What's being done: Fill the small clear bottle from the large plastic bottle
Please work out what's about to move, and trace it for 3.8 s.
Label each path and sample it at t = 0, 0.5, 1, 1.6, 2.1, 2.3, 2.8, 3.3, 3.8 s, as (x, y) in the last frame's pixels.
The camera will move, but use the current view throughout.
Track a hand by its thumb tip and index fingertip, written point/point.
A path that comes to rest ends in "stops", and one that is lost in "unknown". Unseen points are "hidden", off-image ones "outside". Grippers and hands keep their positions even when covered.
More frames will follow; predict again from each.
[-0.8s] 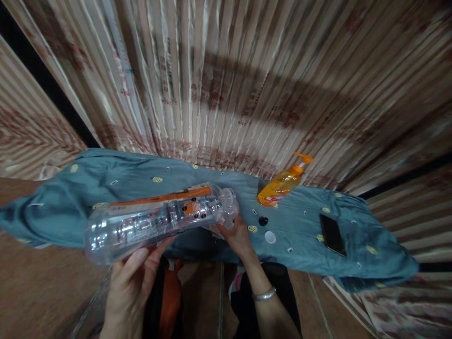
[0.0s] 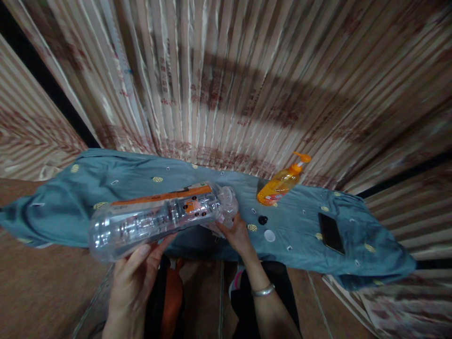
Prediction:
large clear plastic bottle with orange label: (155, 220) (156, 220) (156, 220) (154, 220) (154, 219) (153, 219) (155, 218) (158, 217) (164, 216)
left hand: (151, 234)/(143, 223) (153, 237)/(143, 223) (143, 240)/(144, 226) (141, 236)/(145, 221) (140, 233)/(146, 219) (141, 233)/(147, 217) (139, 234)/(146, 224) stops

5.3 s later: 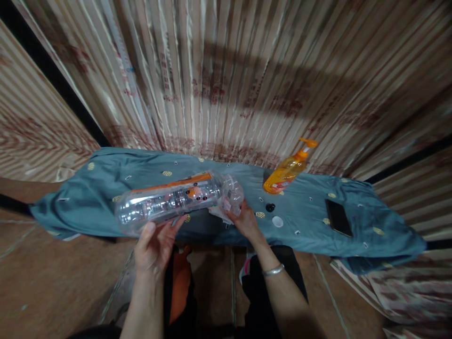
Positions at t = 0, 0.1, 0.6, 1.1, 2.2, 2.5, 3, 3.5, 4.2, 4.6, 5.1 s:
large clear plastic bottle with orange label: (170, 202) (170, 201) (171, 200) (174, 198) (180, 180) (176, 182) (171, 184) (172, 185) (173, 186) (172, 189) (172, 190)
left hand: (156, 218)/(157, 213) (156, 218)/(157, 212) (159, 217)/(161, 211) (160, 214)/(162, 208) (164, 189)/(165, 185) (162, 192)/(161, 189) (158, 196)/(155, 189) (156, 194)/(155, 182) (124, 189)/(153, 180) (138, 193)/(151, 180) (134, 194)/(147, 181)

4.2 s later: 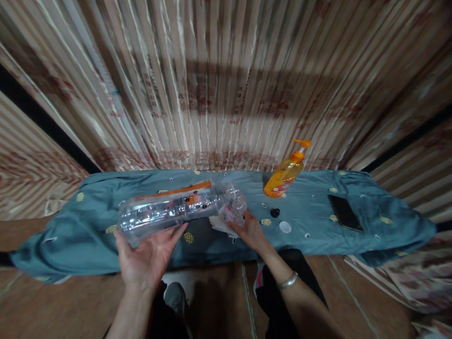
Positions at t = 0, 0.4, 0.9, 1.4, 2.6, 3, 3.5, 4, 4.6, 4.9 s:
left hand: (117, 224)/(148, 205) (133, 224)/(147, 206) (128, 226)/(142, 208) (137, 228)/(145, 207) (132, 229)/(146, 206) (136, 230)/(144, 207) (130, 230)/(143, 211) (139, 227)/(147, 206) (137, 223)/(147, 204) (140, 222)/(145, 202)

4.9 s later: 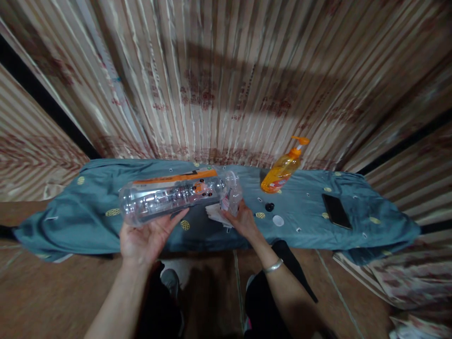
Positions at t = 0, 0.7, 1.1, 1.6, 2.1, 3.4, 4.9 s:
large clear plastic bottle with orange label: (171, 196) (169, 199) (163, 203) (163, 200) (168, 197) (169, 201) (167, 197)

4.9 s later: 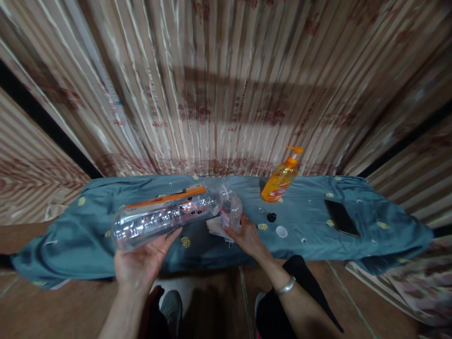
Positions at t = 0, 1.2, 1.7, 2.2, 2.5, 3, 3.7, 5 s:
left hand: (133, 225)/(142, 206) (130, 228)/(141, 211) (131, 227)/(140, 210) (131, 223)/(141, 206) (131, 223)/(136, 207) (134, 224)/(140, 206) (133, 219)/(144, 202) (139, 216)/(143, 197)

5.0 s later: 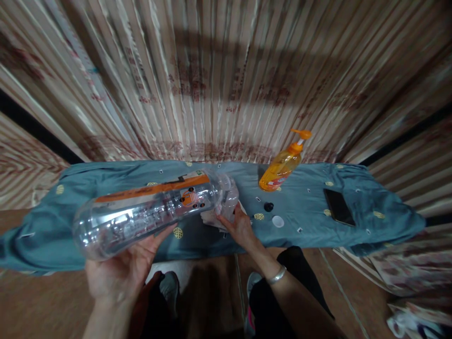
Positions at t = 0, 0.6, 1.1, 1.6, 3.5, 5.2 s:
left hand: (106, 218)/(119, 189) (102, 216)/(121, 191) (98, 219)/(115, 190) (102, 215)/(116, 188) (96, 216)/(122, 195) (98, 231)/(125, 195)

